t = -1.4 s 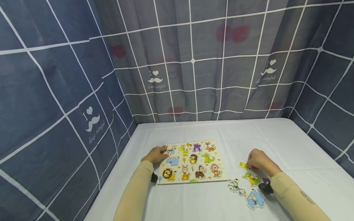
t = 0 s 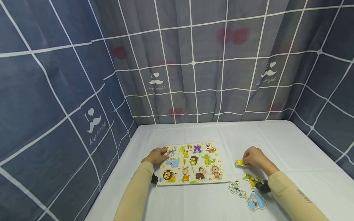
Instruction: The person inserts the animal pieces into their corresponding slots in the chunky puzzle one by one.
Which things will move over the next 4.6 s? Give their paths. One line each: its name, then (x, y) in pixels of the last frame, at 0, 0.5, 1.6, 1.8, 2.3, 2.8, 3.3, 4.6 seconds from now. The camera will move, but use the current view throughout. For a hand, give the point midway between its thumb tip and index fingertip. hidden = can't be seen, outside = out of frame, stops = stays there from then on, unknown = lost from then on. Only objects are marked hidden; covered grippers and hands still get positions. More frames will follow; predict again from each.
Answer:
yellow giraffe puzzle piece: (241, 163) (237, 160) (227, 157) (224, 155) (218, 153) (212, 153) (206, 152) (193, 149)
right hand: (245, 164) (240, 160) (228, 157) (226, 155) (219, 153) (212, 152) (206, 151) (192, 148)

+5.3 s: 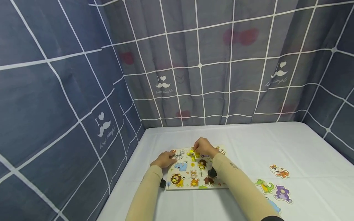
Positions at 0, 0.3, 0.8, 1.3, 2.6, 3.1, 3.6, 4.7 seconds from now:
right hand: (195, 152) (194, 153) (192, 154) (191, 155) (200, 149) (216, 155) (228, 163) (268, 182)

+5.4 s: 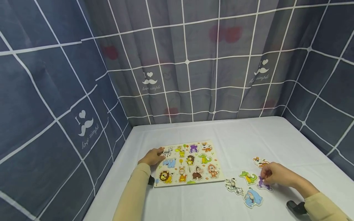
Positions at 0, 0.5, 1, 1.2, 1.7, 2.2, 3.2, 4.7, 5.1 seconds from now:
purple hippo puzzle piece: (264, 183) (263, 183) (263, 182) (263, 181) (260, 172) (249, 166) (231, 160) (210, 149) (204, 148)
right hand: (264, 184) (263, 184) (264, 182) (264, 180) (261, 171) (249, 167) (231, 160) (209, 149) (202, 148)

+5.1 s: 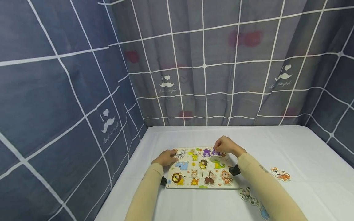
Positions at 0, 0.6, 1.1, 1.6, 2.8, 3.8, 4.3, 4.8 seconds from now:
purple hippo puzzle piece: (217, 152) (209, 152) stops
right hand: (215, 152) (209, 152) (207, 153) (206, 153) (211, 151) (240, 167) (251, 183) (248, 194)

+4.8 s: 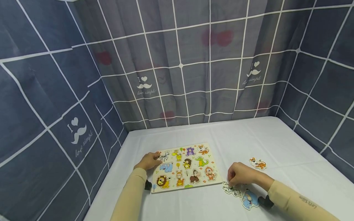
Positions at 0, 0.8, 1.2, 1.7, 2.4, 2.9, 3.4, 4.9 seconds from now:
zebra puzzle piece: (232, 190) (232, 189) (233, 185) (225, 177) (210, 166) (202, 162) (195, 160) (174, 159)
right hand: (230, 187) (228, 190) (232, 186) (226, 179) (209, 166) (202, 162) (193, 158) (173, 158)

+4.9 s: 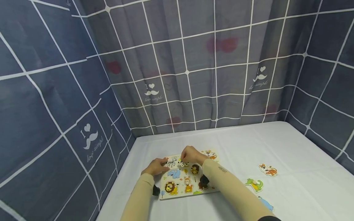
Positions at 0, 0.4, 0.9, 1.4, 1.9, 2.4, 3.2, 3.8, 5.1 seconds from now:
zebra puzzle piece: (183, 164) (176, 164) (174, 163) stops
right hand: (181, 163) (177, 163) (176, 162) (174, 163) stops

